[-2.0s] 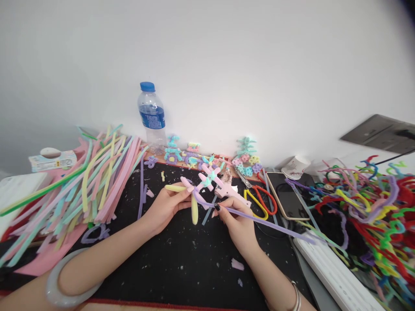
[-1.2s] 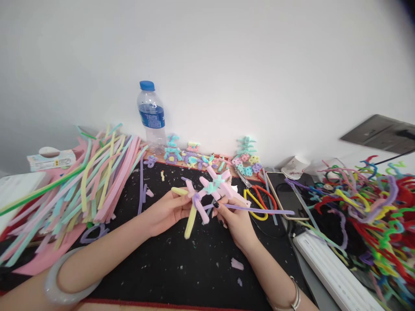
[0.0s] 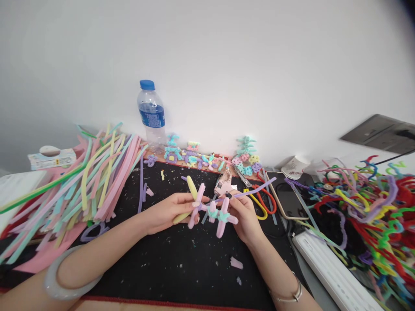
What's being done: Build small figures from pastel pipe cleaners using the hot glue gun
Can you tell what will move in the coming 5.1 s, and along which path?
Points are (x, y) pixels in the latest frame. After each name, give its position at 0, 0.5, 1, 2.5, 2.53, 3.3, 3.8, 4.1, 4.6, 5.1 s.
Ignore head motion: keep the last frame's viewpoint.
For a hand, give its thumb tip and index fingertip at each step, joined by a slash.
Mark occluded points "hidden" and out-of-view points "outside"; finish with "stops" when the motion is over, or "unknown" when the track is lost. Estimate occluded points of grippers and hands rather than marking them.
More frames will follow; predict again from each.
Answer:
pink, mint and yellow pipe cleaner figure: (204, 208) (204, 218) (204, 239) (191, 193) (191, 193) (193, 213) (194, 241) (196, 243) (205, 209) (205, 200)
long purple pipe cleaner: (241, 195) (242, 198) (245, 205) (245, 208) (245, 208) (253, 201) (230, 199) (223, 198) (246, 186) (258, 194)
left hand: (201, 205)/(208, 202) (203, 212)/(203, 219) (205, 232)/(202, 233) (193, 189)/(192, 191) (194, 189)/(193, 191) (202, 210)/(198, 208) (202, 244)/(202, 241) (201, 249)/(203, 247) (197, 196)/(203, 192) (199, 199)/(202, 186)
right hand: (228, 196)/(225, 200) (225, 201)/(221, 207) (219, 214)/(220, 215) (220, 203)/(223, 206) (220, 203)/(223, 206) (224, 203)/(222, 203) (214, 216)/(211, 217) (211, 219)/(211, 218) (230, 196)/(230, 195) (230, 196)/(230, 194)

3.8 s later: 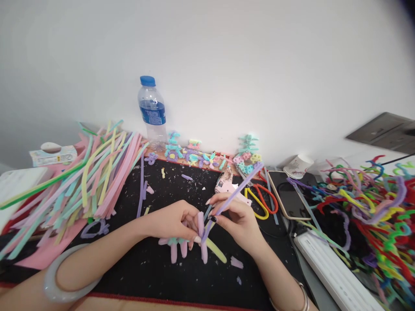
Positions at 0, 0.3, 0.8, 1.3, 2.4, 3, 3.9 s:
pink, mint and yellow pipe cleaner figure: (195, 240) (196, 242) (205, 208) (206, 198) (202, 199) (199, 199) (202, 201)
long purple pipe cleaner: (231, 198) (224, 197) (248, 185) (259, 194) (257, 207) (252, 222) (257, 207)
left hand: (202, 243)/(202, 240) (201, 248)/(204, 246) (197, 195)/(204, 191) (199, 198)/(203, 184) (203, 205)/(208, 192) stops
right hand: (214, 215)/(211, 216) (212, 218)/(212, 218) (231, 195)/(231, 194) (231, 195)/(232, 193) (223, 203)/(223, 204) (216, 211)/(216, 214) (224, 202)/(225, 205)

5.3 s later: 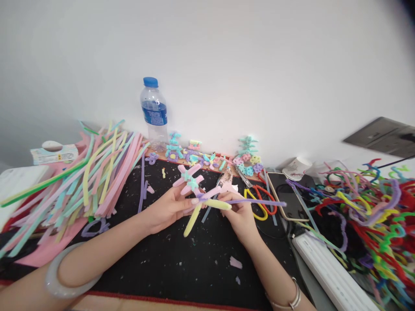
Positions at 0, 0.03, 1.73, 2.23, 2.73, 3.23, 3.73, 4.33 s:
pink, mint and yellow pipe cleaner figure: (198, 194) (198, 193) hidden (193, 188) (199, 198) stops
long purple pipe cleaner: (244, 201) (245, 203) (209, 229) (221, 227) (233, 210) (235, 207) (233, 222) (238, 212)
right hand: (218, 202)/(219, 207) (217, 203)/(218, 208) (203, 223)/(205, 234) (212, 217)/(210, 225) (225, 207)/(220, 209) (229, 204)/(222, 203) (207, 214)/(206, 218) (213, 209)/(213, 214)

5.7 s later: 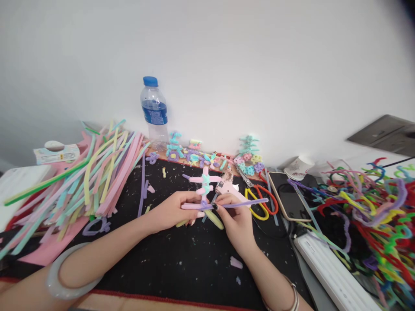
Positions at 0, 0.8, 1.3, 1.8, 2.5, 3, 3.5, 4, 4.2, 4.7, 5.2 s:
pink, mint and yellow pipe cleaner figure: (205, 198) (206, 192) (207, 195) (210, 197) (207, 208) (206, 211) (209, 210) (209, 209) (209, 213) (208, 217) (210, 219)
long purple pipe cleaner: (237, 205) (233, 224) (236, 222) (236, 200) (213, 210) (211, 214) (234, 193) (234, 206) (234, 207) (226, 202) (228, 200)
left hand: (204, 213)/(208, 206) (200, 194)/(207, 194) (200, 194)/(203, 203) (201, 198)/(204, 206) (206, 218)/(202, 211) (205, 223)/(204, 215) (204, 215)/(203, 199) (208, 205)/(208, 208) (207, 208)/(206, 210) (206, 214)/(204, 216) (206, 215)/(205, 215)
right hand: (217, 204)/(216, 208) (214, 210)/(211, 214) (217, 210)/(212, 214) (219, 199)/(220, 202) (212, 208)/(211, 205) (211, 211)/(210, 208) (214, 210)/(216, 208) (211, 211)/(214, 211) (210, 212)/(213, 211) (213, 205)/(216, 205) (213, 207)/(216, 206)

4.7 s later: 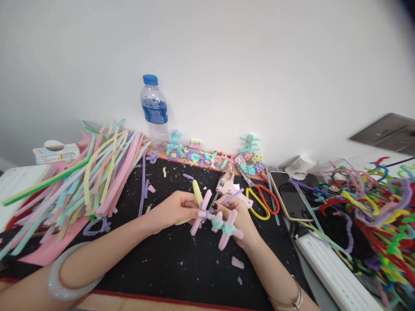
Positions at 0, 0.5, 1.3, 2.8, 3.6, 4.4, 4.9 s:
pink, mint and yellow pipe cleaner figure: (209, 217) (211, 219) (201, 205) (203, 191) (211, 199) (211, 198) (209, 201)
long purple pipe cleaner: (227, 201) (229, 199) (218, 224) (211, 208) (211, 209) (213, 205) hidden
left hand: (207, 214)/(205, 216) (207, 215)/(206, 214) (205, 206)/(200, 203) (198, 191)/(199, 190) (203, 201)/(201, 201) (200, 193)/(198, 179) (200, 202)/(209, 200)
right hand: (214, 205)/(217, 205) (214, 207)/(217, 206) (215, 218)/(208, 219) (217, 211)/(211, 204) (211, 210)/(205, 208) (214, 205)/(209, 207) (212, 208)/(204, 209)

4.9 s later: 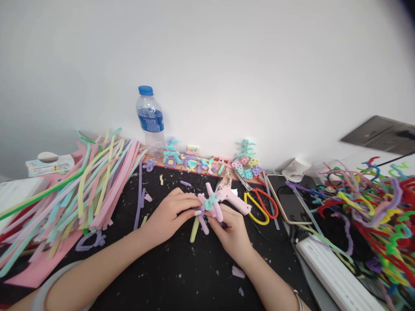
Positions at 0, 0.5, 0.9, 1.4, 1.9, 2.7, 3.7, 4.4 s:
pink, mint and yellow pipe cleaner figure: (207, 208) (204, 209) (203, 204) (187, 201) (187, 184) (194, 198) (193, 196) (188, 181)
long purple pipe cleaner: hidden hidden hidden (219, 216) (191, 191) (193, 204) (192, 202) (188, 187)
pink hot glue gun: (230, 196) (230, 196) (230, 196) (228, 194) (237, 187) (230, 207) (229, 207) (220, 196)
left hand: (198, 210)/(207, 207) (197, 209)/(204, 212) (193, 206)/(203, 206) (182, 196)/(191, 194) (186, 188)/(189, 186) (192, 197)/(190, 198) (190, 196)/(187, 198) (185, 186)/(184, 183)
right hand: (210, 215)/(202, 217) (210, 215)/(206, 219) (213, 219)/(208, 219) (237, 204)/(236, 187) (240, 199)/(239, 185) (228, 215)/(226, 215) (225, 212)/(223, 217) (228, 205)/(226, 188)

